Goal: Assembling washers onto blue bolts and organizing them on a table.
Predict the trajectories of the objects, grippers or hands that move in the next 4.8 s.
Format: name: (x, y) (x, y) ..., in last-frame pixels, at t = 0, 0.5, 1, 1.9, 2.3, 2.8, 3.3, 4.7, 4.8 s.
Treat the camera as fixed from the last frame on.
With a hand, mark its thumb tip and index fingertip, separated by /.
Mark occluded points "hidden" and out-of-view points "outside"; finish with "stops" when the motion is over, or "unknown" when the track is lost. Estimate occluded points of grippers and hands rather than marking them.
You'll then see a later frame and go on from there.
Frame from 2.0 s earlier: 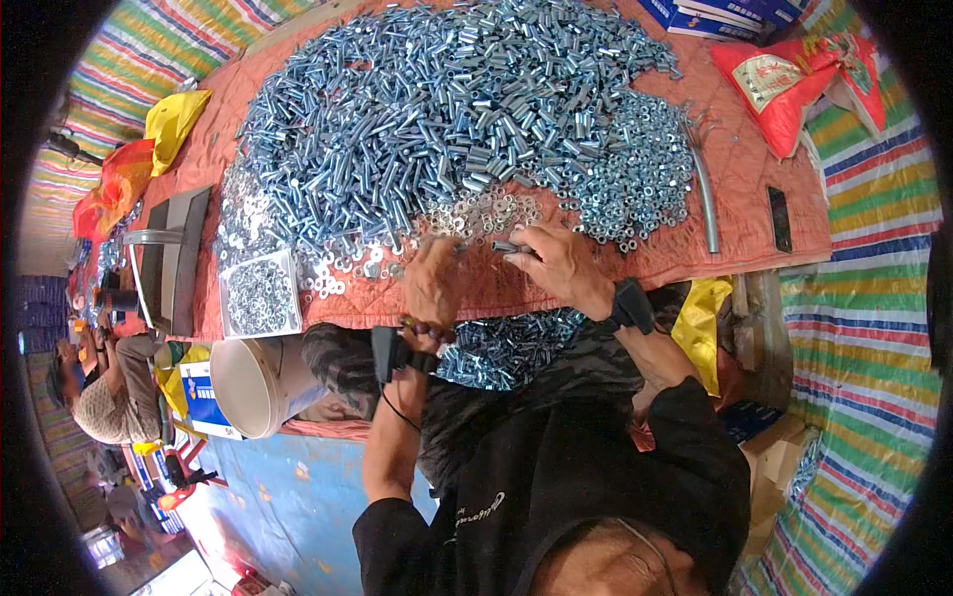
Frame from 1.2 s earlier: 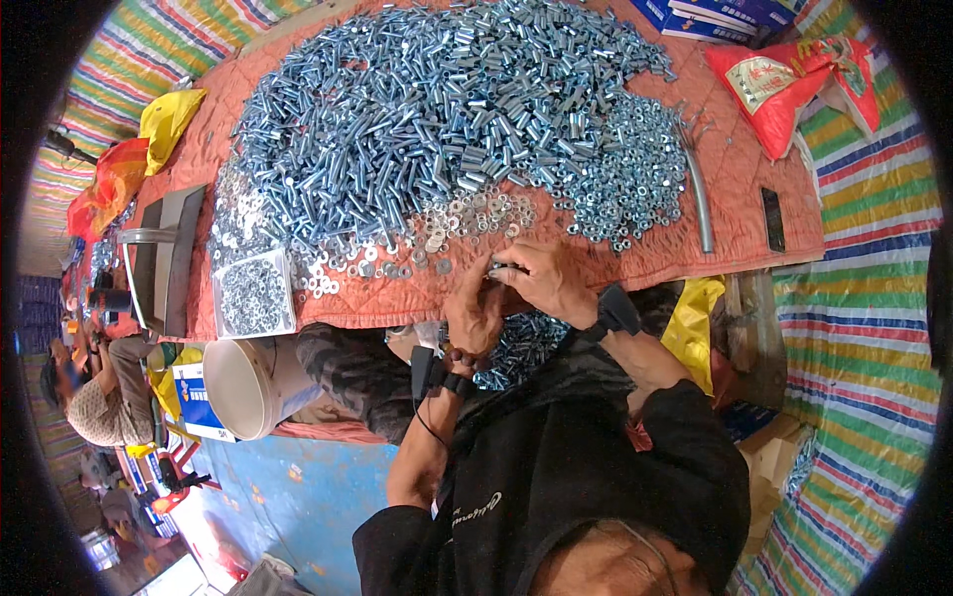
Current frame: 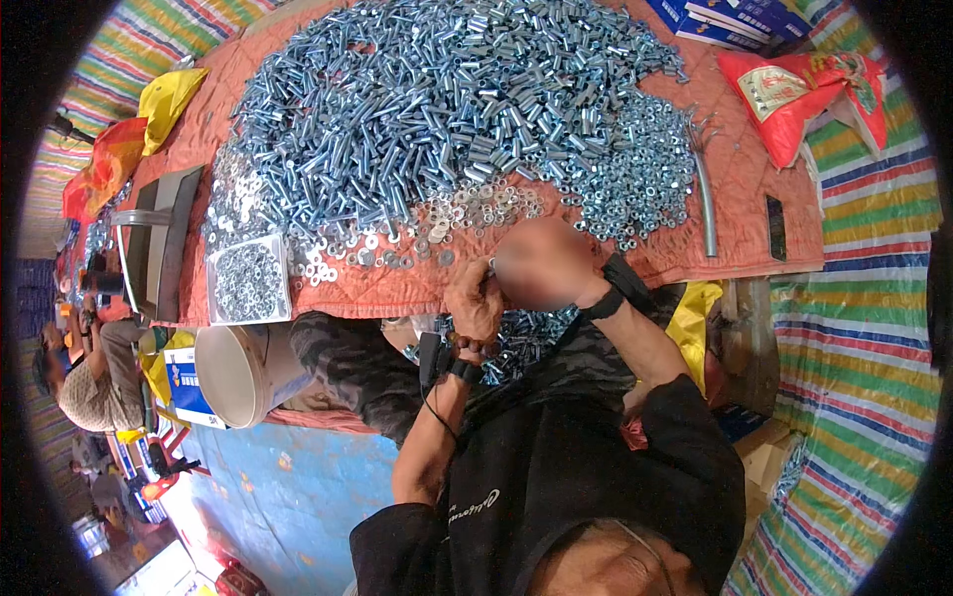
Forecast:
metal bolt sleeves: (542, 220) (559, 219) (562, 201) (511, 263) hidden hidden hidden (513, 229) (515, 232)
left hand: (495, 275)/(493, 261) (499, 270)/(494, 261) (493, 269)/(489, 262) (489, 274)/(488, 266) (496, 271)/(488, 266) (494, 270)/(487, 265) (496, 267)/(486, 263) (436, 229)/(445, 202) (421, 210)/(432, 189)
right hand: (502, 262)/(502, 261) (548, 227)/(550, 222) (564, 208)/(575, 206) (501, 270)/(506, 253) (494, 304)/(502, 249) (500, 280)/(516, 223) (502, 300)/(505, 253) (500, 239)/(503, 224) (503, 244)/(505, 229)

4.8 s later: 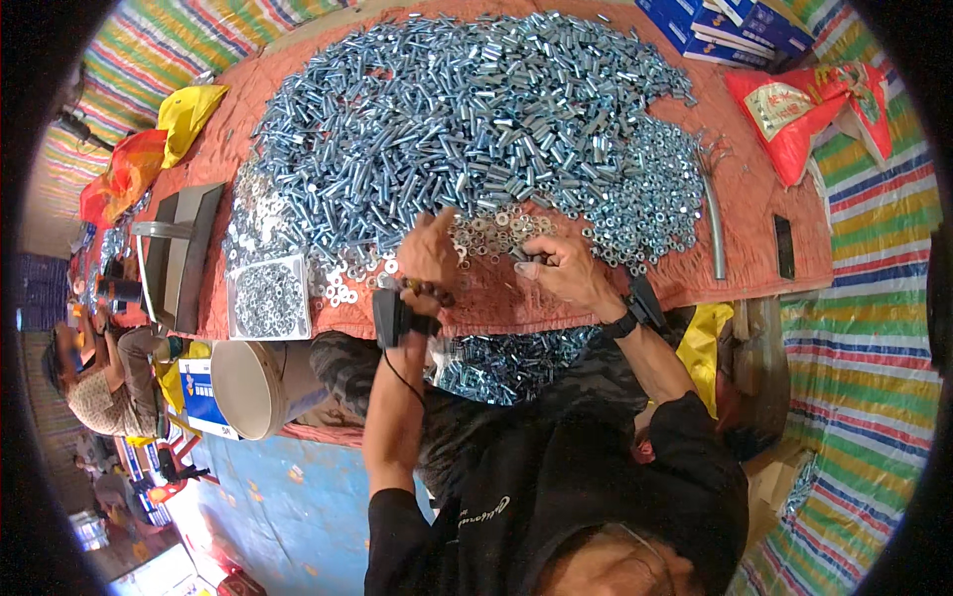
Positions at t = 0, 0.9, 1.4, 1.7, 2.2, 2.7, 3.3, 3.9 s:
metal bolt sleeves: (532, 258) (538, 275) (530, 294) (528, 296) (520, 300) (529, 277) (548, 217) (557, 243)
left hand: (441, 234)/(452, 214) (512, 275)/(504, 265) (508, 290)/(505, 282) (512, 289)/(513, 271) (506, 285)/(508, 276) (513, 284)/(512, 268) (509, 286)/(505, 283) (508, 281)/(507, 277)
right hand: (520, 269)/(522, 254) (542, 248)/(532, 255) (523, 264)/(513, 266) (520, 269)/(509, 267) (511, 278)/(503, 270) (514, 277)/(512, 267) (550, 222)/(553, 216) (554, 247)/(556, 243)

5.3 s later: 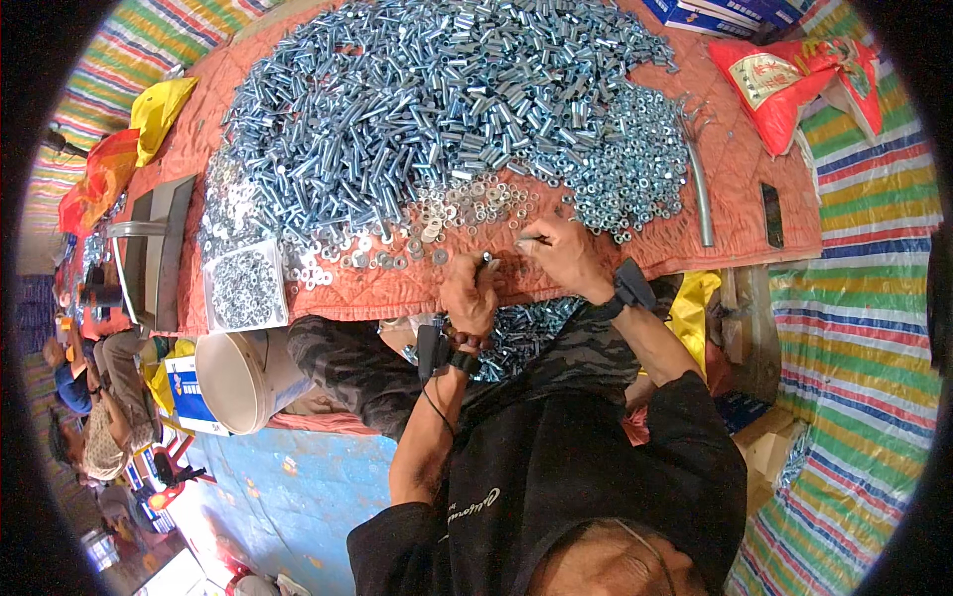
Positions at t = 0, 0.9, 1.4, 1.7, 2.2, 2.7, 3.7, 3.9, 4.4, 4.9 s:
metal bolt sleeves: (532, 238) (567, 208) (567, 202) hidden hidden hidden hidden hidden hidden hidden
flat silver washer: (523, 244) (491, 263) (491, 262) (488, 263) (492, 258) (492, 258) hidden hidden (490, 256) hidden
right hand: (520, 245)/(523, 236) (567, 204)/(571, 200) (569, 198)/(575, 198) (505, 254)/(501, 243) (494, 269)/(489, 250) (487, 284)/(494, 240) (501, 262)/(487, 252) (499, 266)/(495, 250) (487, 270)/(506, 255) (500, 268)/(495, 257)

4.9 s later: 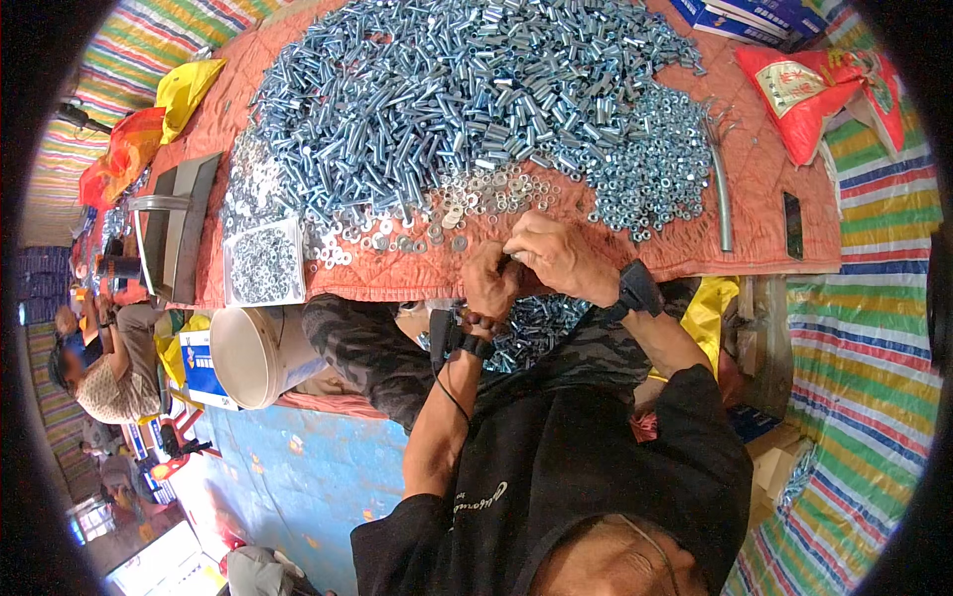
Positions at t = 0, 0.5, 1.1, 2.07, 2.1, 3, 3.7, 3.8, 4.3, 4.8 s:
blue steel expansion bolt: (506, 256) (505, 251) (510, 248) (517, 247) (517, 247) (517, 251) (523, 250) (520, 249) (525, 251) (528, 267)
flat silver washer: hidden hidden hidden hidden hidden hidden hidden hidden (540, 242) (539, 262)
steel hex nut: (510, 245) (508, 245) (517, 245) hidden hidden hidden (529, 244) (527, 245) (545, 237) (545, 256)
left hand: (514, 262)/(509, 254) (507, 261)/(506, 252) (506, 259)/(506, 249) (518, 256)/(513, 253) (518, 257)/(513, 253) (513, 261)/(511, 255) (519, 261)/(522, 247) (518, 262)/(520, 246) (518, 259)/(515, 253) (512, 272)/(510, 283)
right hand: (520, 258)/(515, 247) (513, 252)/(516, 238) (517, 252)/(517, 233) (527, 249)/(525, 236) (528, 249)/(525, 236) (524, 253)/(522, 240) (528, 249)/(531, 236) (527, 252)/(529, 237) (549, 232)/(540, 237) (549, 259)/(536, 254)

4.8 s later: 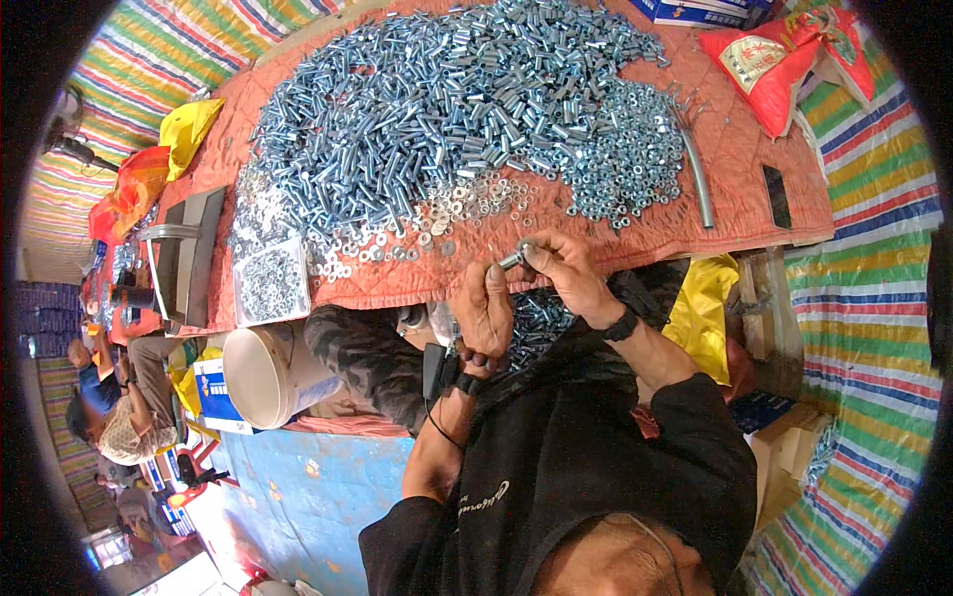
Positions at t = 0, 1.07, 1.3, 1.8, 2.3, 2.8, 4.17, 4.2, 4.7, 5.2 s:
blue steel expansion bolt: (511, 261) (519, 267) (518, 267) (513, 272) (518, 276) (522, 277) (508, 281) (508, 281) (508, 292) (516, 277)
left hand: (496, 266)/(497, 279) (518, 272)/(515, 261) (512, 276)/(508, 267) (501, 280)/(497, 278) (507, 284)/(504, 295) (511, 289)/(514, 262) (481, 300)/(494, 270) (481, 301)/(494, 270) (496, 301)/(500, 283) (509, 284)/(510, 275)
right hand: (528, 250)/(518, 248) (536, 259)/(532, 256) (536, 259)/(533, 253) (534, 262)/(526, 259) (536, 266)/(532, 264) (527, 286)/(528, 265) (516, 278)/(539, 294) (516, 276)/(538, 295) (516, 301)/(510, 275) (521, 276)/(509, 263)

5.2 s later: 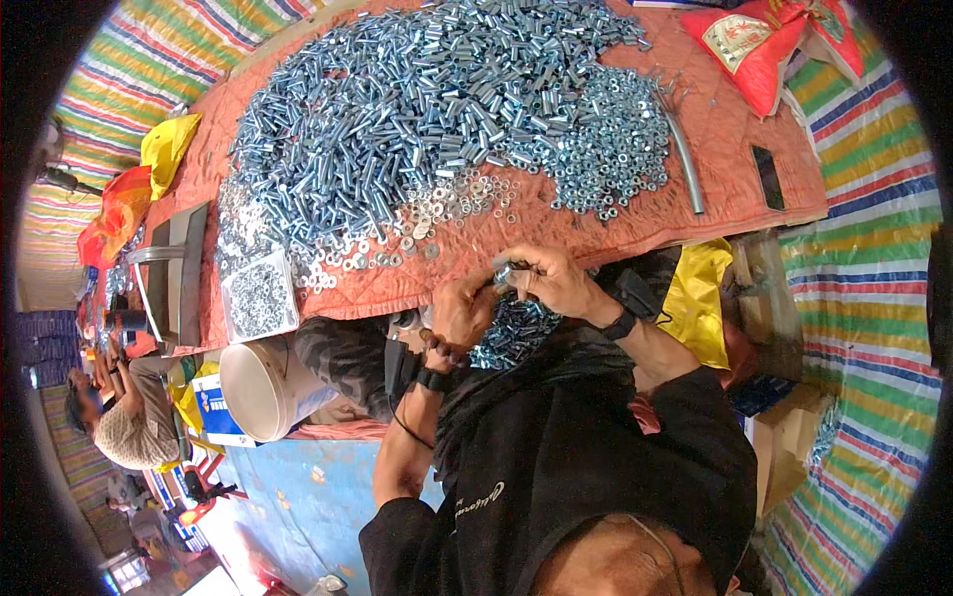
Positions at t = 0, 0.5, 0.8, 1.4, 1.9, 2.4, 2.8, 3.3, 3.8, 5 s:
blue steel expansion bolt: (502, 277) (498, 256) stops
metal bolt sleeves: hidden hidden (529, 222) (557, 207) (510, 241) (510, 249) (508, 247) hidden hidden hidden
left hand: (496, 285)/(497, 275) (497, 268)/(494, 257) (494, 262)/(495, 250) (498, 259)/(494, 253) (493, 260)/(495, 249) (489, 268)/(490, 252) (491, 265)/(489, 252) (493, 261)/(488, 254) (492, 261)/(491, 253) (495, 269)/(492, 255)
right hand: (507, 276)/(494, 263) (512, 263)/(496, 246) (532, 229)/(523, 212) (563, 212)/(565, 203) (510, 251)/(508, 234) (500, 258)/(494, 242) (496, 264)/(504, 241) (492, 279)/(495, 259) (492, 285)/(493, 248) (494, 263)/(496, 248)

